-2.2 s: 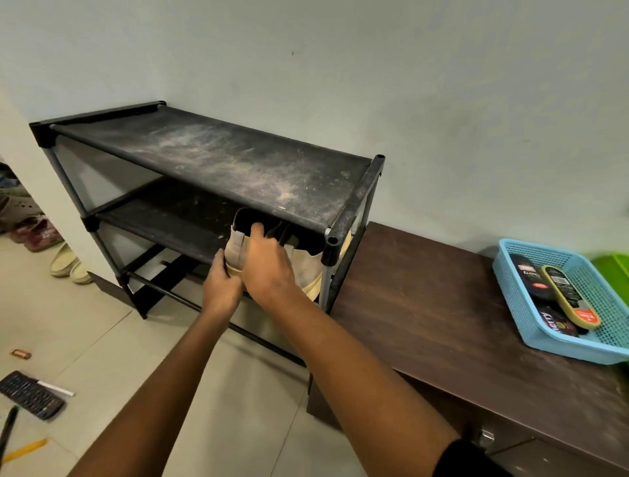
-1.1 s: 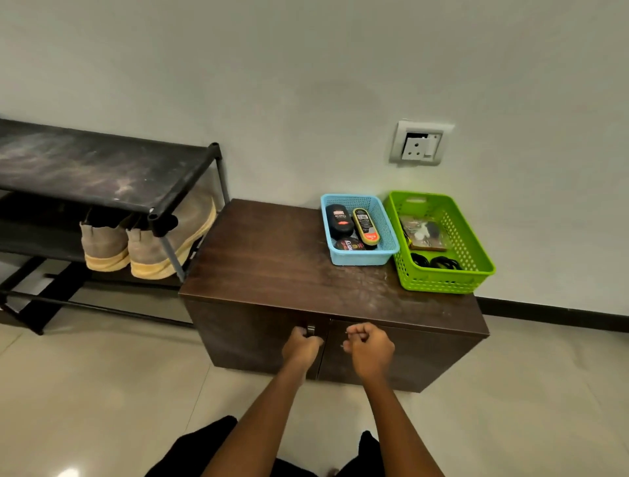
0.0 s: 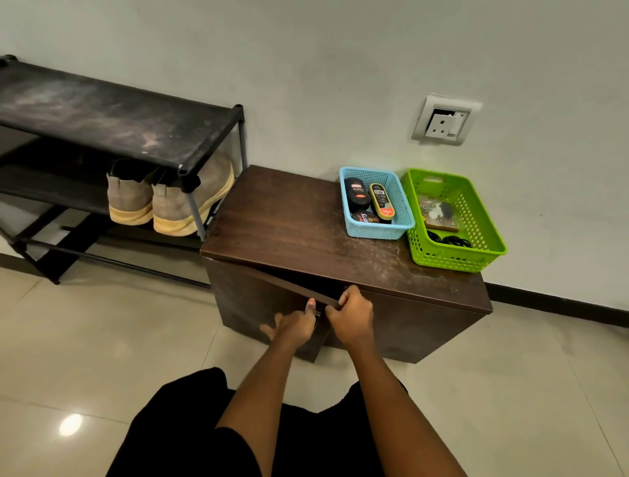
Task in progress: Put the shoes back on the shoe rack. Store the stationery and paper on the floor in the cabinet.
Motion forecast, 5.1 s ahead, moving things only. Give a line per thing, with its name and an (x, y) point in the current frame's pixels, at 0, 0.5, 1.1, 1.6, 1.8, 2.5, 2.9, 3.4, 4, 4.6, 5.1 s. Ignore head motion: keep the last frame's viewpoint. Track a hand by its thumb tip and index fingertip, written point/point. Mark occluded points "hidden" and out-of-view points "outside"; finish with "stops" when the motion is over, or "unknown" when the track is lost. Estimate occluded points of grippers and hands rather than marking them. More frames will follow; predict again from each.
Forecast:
brown cabinet door with metal handle: (263, 303) (256, 320) (208, 324) (180, 340) (183, 343) (189, 342) (177, 394) (177, 394) (177, 394) (137, 415) (110, 347)
brown cabinet door without handle: (408, 327) (408, 327) (408, 327) (408, 327) (416, 317) (413, 344) (425, 364) (459, 403) (497, 416) hidden hidden
left hand: (309, 301)/(302, 325) (302, 318)/(284, 342) (222, 356)/(211, 352) (157, 355)/(151, 343) (158, 355)/(152, 344) (192, 360)/(161, 311) (281, 353)/(280, 314) (249, 371)/(249, 329) (182, 364)/(176, 322) outside outside
right hand: (330, 307)/(339, 305) (317, 340)/(322, 329) (225, 408)/(230, 401) (284, 323)/(279, 319) (323, 305)/(318, 302) (337, 368)/(342, 361) (369, 417)/(365, 397) (448, 476)/(438, 458) (485, 461)/(471, 440) (112, 385)/(113, 374) outside

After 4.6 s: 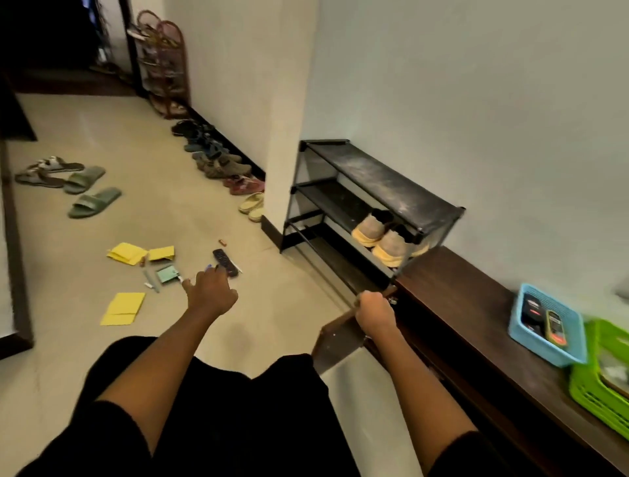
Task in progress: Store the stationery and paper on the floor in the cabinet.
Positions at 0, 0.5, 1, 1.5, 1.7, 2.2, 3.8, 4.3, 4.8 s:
brown cabinet door with metal handle: (344, 337) (343, 297) stops
black remote control: (225, 262) (225, 262) (225, 262) (223, 261) (233, 257) (290, 239) hidden hidden hidden
left hand: (230, 288)/(222, 278) (183, 290)/(177, 284) (181, 287)/(176, 283) (179, 290)/(177, 287) (187, 286)/(186, 283) (227, 254)/(228, 255) (275, 288)/(277, 288) (273, 289)/(275, 289) (230, 255)/(233, 258)
right hand: (361, 310)/(359, 307) (254, 277)/(251, 275) (235, 270)/(239, 268) (222, 271)/(232, 267) (227, 263)/(236, 268) (286, 244)/(291, 253) unknown

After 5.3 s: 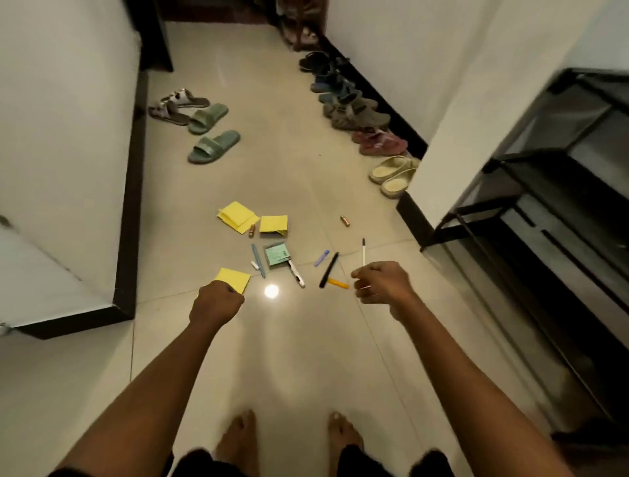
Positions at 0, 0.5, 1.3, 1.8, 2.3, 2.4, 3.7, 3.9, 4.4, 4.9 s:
white marker with black tip: (296, 273) (296, 273) (271, 270) (227, 274) (220, 282) (222, 284) (236, 277) (236, 278) (239, 269) (244, 219)
light blue pen: (258, 261) (258, 261) (258, 261) (258, 261) (258, 261) (257, 262) (245, 295) (242, 297) (239, 286) hidden
small white pen cap: (255, 265) (255, 265) (255, 265) (255, 265) (258, 272) (262, 275) (327, 269) hidden hidden hidden
black pen with green tip: (328, 269) (328, 269) (328, 269) (328, 269) (328, 269) (328, 269) (329, 271) (332, 270) (338, 244) (323, 249)
left hand: (238, 301)/(239, 305) (238, 287)/(240, 287) (263, 267)/(264, 274) (228, 271)/(231, 274) (221, 278)/(224, 281) (223, 279)/(225, 282) (243, 278)/(246, 282) (250, 283)/(247, 285) (246, 277)/(247, 280) (253, 226)/(247, 227)
right hand: (356, 277)/(353, 281) (300, 272)/(304, 269) (272, 285)/(276, 283) (247, 281)/(247, 277) (256, 271)/(255, 270) (261, 273)/(260, 273) (318, 276)/(321, 269) (319, 269)/(330, 273) (327, 252)/(327, 257) (318, 255)/(324, 257)

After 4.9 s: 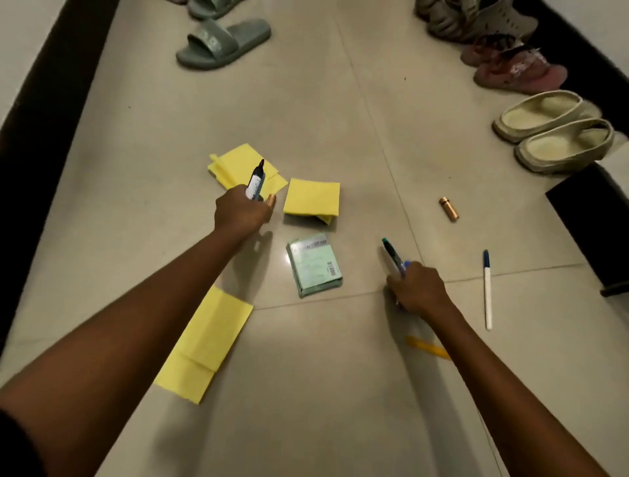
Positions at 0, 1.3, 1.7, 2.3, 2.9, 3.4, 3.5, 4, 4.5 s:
white marker with black tip: (255, 185) (312, 174) (313, 202) (283, 154) (302, 267) (284, 235) (270, 251) outside hidden
light blue pen: hidden (304, 194) hidden hidden hidden (291, 243) (278, 263) outside hidden
black pen with green tip: (395, 258) (472, 191) (436, 197) (514, 229) (414, 337) (488, 279) (496, 294) hidden hidden
blue pen cap: (406, 266) hidden hidden (506, 208) hidden hidden hidden hidden hidden
white pen with blue cap: (487, 289) (482, 242) (491, 249) (508, 261) (503, 288) (497, 316) (500, 326) hidden hidden
orange pen cap: (429, 347) (429, 347) (429, 347) (429, 347) (413, 346) (462, 268) (470, 275) outside hidden
copper battery: (449, 208) (449, 208) (432, 211) (479, 230) (470, 266) (460, 303) (464, 308) outside hidden
small yellow sticky note pad: (313, 199) (313, 199) (319, 203) (313, 160) (324, 243) stops
left hand: (269, 202)/(258, 201) (314, 210)/(309, 204) (307, 225)/(303, 192) (276, 157)/(276, 156) (307, 268)/(328, 247) (310, 251)/(305, 266) (302, 265)/(298, 287) outside unknown
right hand: (392, 275)/(400, 279) (461, 195)/(467, 204) (438, 217)/(445, 211) (481, 214)/(475, 218) (414, 343)/(422, 331) (453, 260)/(464, 279) (470, 268)/(461, 279) unknown

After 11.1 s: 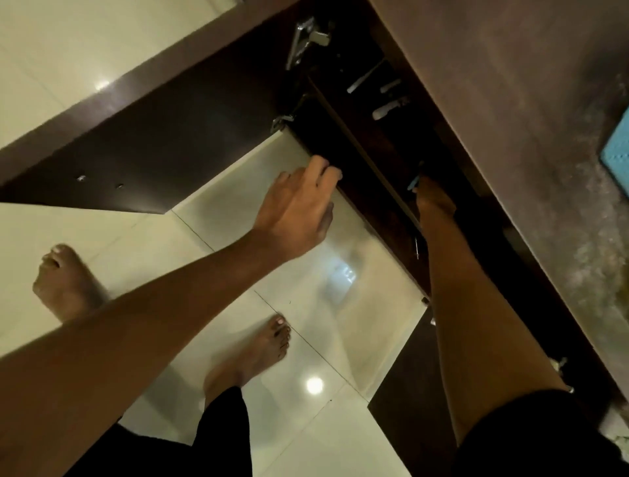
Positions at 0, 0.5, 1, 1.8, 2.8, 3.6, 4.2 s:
left hand: (327, 205)/(332, 176) (262, 191)/(264, 160) (237, 254)/(250, 235) unknown

